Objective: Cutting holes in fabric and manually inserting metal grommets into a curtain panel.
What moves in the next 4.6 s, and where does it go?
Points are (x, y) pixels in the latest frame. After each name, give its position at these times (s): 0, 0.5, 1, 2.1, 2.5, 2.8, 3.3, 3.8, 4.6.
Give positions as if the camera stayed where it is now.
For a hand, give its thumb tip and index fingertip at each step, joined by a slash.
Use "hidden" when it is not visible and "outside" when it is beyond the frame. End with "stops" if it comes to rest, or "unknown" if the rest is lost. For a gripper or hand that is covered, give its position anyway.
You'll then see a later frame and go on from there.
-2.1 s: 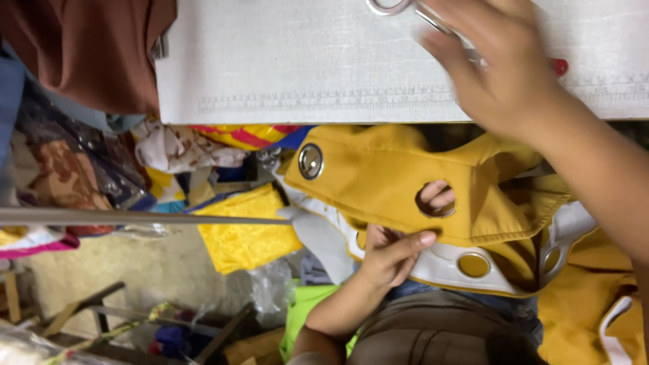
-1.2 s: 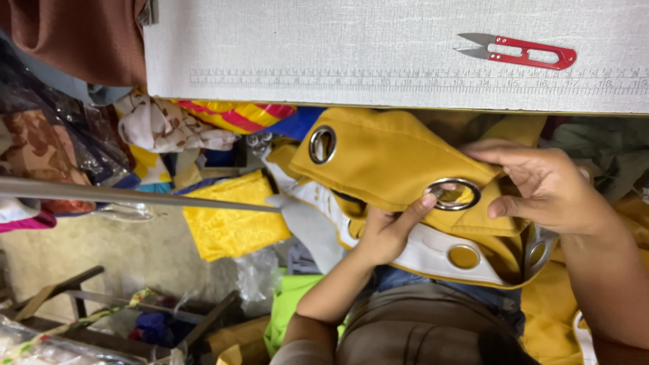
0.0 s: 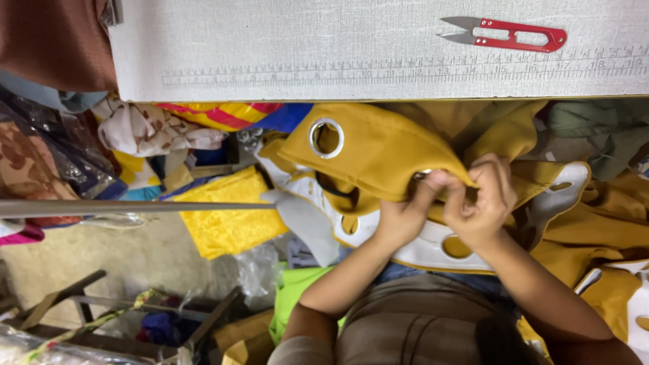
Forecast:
mustard yellow curtain panel: (416, 172) (419, 170) (421, 170) (450, 192) (436, 190) (425, 185) (426, 183) (429, 184) (424, 181)
red thread snips: (507, 34) (507, 34) (507, 34) (507, 34) (507, 34) (507, 34) (575, 184) (543, 196) (537, 200)
silver metal grommet: (430, 176) (453, 161) (443, 161) (466, 244) (447, 240) (474, 245) (479, 190) (493, 200) (481, 211)
left hand: (445, 176)/(441, 171) (441, 169)/(442, 168) (392, 175)/(404, 203) (466, 242)/(466, 241) (442, 229)/(453, 226) (459, 230)/(473, 225) (451, 189)/(473, 180) (469, 200)/(490, 191) (464, 204)/(483, 207)
right hand: (456, 166)/(471, 186) (458, 164)/(477, 178) (437, 233)/(500, 194) (599, 167)/(594, 147) (510, 192)/(511, 117) (466, 111)/(508, 41) (572, 198)/(567, 149) (509, 193)/(542, 202) (499, 201)/(545, 205)

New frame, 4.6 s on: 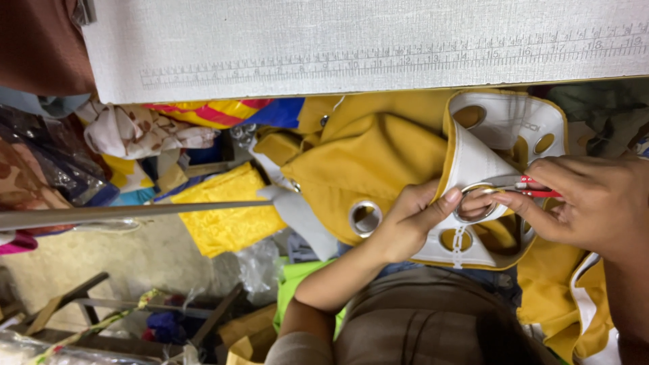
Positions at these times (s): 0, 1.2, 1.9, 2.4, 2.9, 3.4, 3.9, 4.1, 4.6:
mustard yellow curtain panel: (416, 172) (415, 171) (414, 172) (418, 171) (416, 174) (414, 174) (426, 175) (438, 179) (412, 181)
red thread snips: (532, 188) (528, 193) (523, 195) (532, 193) (522, 190) (533, 194) (544, 141) (545, 160) (548, 223)
silver metal grommet: (476, 202) (477, 196) (476, 199) (486, 203) (472, 206) (472, 218) (411, 177) (393, 165) (307, 168)
left hand: (457, 195)/(477, 197) (448, 190)/(467, 190) (445, 201)/(470, 194) (457, 200)/(472, 208) (448, 194)/(465, 204) (457, 200)/(463, 214) (351, 230)/(386, 209) (346, 171)/(361, 150) (172, 188)/(182, 188)
right hand: (494, 190)/(542, 192) (496, 187)/(533, 210) (498, 190)/(526, 210) (500, 193)/(553, 204) (491, 198)/(534, 201) (514, 202)/(526, 201) (521, 148)/(535, 143) (553, 158)/(568, 169) (546, 189)/(546, 212)

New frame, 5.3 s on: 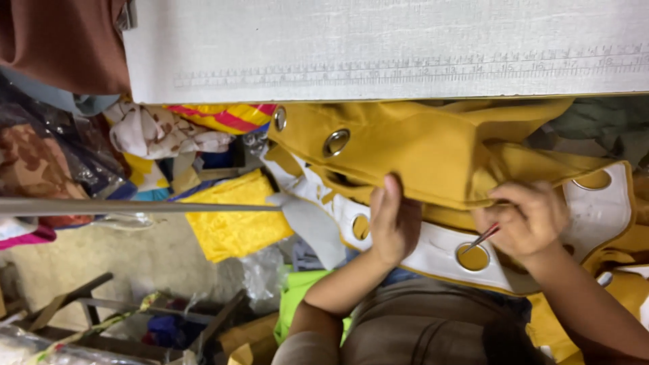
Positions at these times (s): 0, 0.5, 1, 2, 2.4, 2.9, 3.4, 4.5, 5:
mustard yellow curtain panel: (441, 177) (447, 179) (465, 188) (445, 168) stops
red thread snips: (491, 232) hidden hidden (478, 177) (472, 181) (491, 189) hidden hidden hidden
silver metal grommet: (337, 142) (312, 142) (331, 126) (359, 128) (362, 128) stops
left hand: (393, 185)/(399, 208) (371, 180)/(352, 154) (373, 167)/(364, 140) (459, 174)/(452, 171) (454, 174)/(453, 173) (459, 174)/(457, 174) (457, 184)/(450, 179) (464, 177)/(452, 184) (468, 185)/(461, 177)

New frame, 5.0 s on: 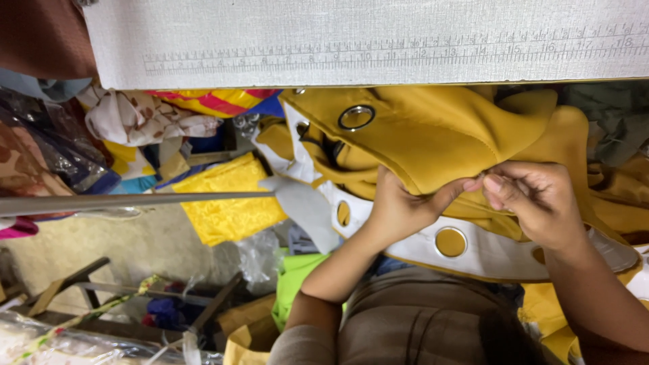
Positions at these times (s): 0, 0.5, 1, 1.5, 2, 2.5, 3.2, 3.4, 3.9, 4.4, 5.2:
red thread snips: hidden (526, 190) (521, 192) (504, 194) (484, 192) (491, 181) (491, 178) (504, 187) (515, 183) (526, 189) (530, 193)
silver metal grommet: (356, 117) (362, 121) (366, 125) (371, 128) (373, 127) (371, 124) (368, 126) (366, 125) (369, 121) stops
left hand: (468, 182)/(461, 172) (468, 188)/(464, 169) (463, 191)/(466, 175) (461, 199)/(460, 184) (464, 195)/(446, 194) (469, 187)/(428, 202) (471, 180)/(472, 173) (475, 179)/(475, 166) (453, 176)/(455, 174) (456, 179)/(452, 184) (479, 175)/(482, 154)
right hand: (486, 180)/(472, 186) (486, 187)/(486, 192) (482, 193)/(481, 190) (478, 196)/(493, 191) (472, 199)/(517, 207) (470, 188)/(518, 194) (474, 176)/(515, 192) (480, 185)/(502, 177) (482, 184)/(494, 177) (490, 181)/(535, 180) (498, 180)/(545, 181)

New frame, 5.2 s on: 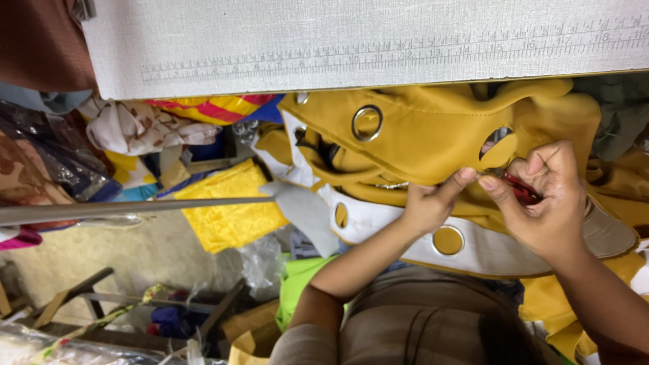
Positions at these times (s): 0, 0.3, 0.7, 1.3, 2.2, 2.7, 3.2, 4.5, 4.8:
mustard yellow curtain panel: (446, 162) (448, 163) (447, 163) (443, 163) (440, 172) (431, 167) stops
red thread snips: (519, 188) (516, 191) (529, 200) (500, 194) (490, 190) (475, 184) (469, 179) hidden hidden
silver metal grommet: (367, 123) (369, 126) (366, 126) (331, 119) (316, 109) (308, 104) (311, 99) stops
left hand: (471, 172)/(473, 152) (475, 175)/(479, 156) (468, 175)/(471, 153) (299, 148)/(307, 111) (405, 181)/(397, 167) (397, 185)/(432, 168) (450, 171)/(440, 159) (460, 181)/(448, 174) (459, 184)/(455, 184)
right hand: (489, 176)/(534, 176) (490, 177)/(533, 184) (564, 181)/(555, 178) (503, 189)/(499, 173) (480, 200)/(485, 173) (471, 185)/(470, 179) (470, 176)/(469, 172) (477, 179)/(476, 202) (475, 181)/(472, 196)

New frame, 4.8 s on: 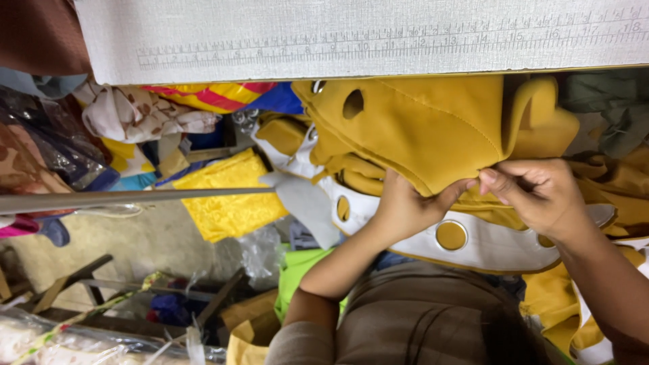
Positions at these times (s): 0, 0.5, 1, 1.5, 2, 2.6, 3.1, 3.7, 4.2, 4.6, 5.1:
mustard yellow curtain panel: (436, 162) (437, 159) (439, 154) (439, 155) (440, 156) (440, 154) (446, 154) stops
red thread snips: hidden (524, 187) (512, 186) (503, 192) (491, 187) (487, 181) (492, 176) (501, 178) (525, 183) (512, 187) (530, 186)
left hand: (470, 180)/(465, 178) (470, 188)/(462, 166) (466, 194)/(469, 172) (460, 200)/(463, 183) (461, 200)/(455, 189) (459, 189)/(445, 190) (464, 183)/(444, 191) (476, 179)/(458, 183) (471, 175)/(461, 175) (474, 179)/(470, 164) (459, 176)/(467, 158)
right hand: (485, 176)/(480, 192) (483, 188)/(471, 183) (477, 195)/(469, 187) (475, 201)/(484, 186) (485, 197)/(525, 196) (476, 191)/(522, 195) (479, 183)/(519, 189) (480, 186)/(529, 183) (495, 191)/(531, 165) (480, 189)/(513, 183) (490, 191)/(521, 184)

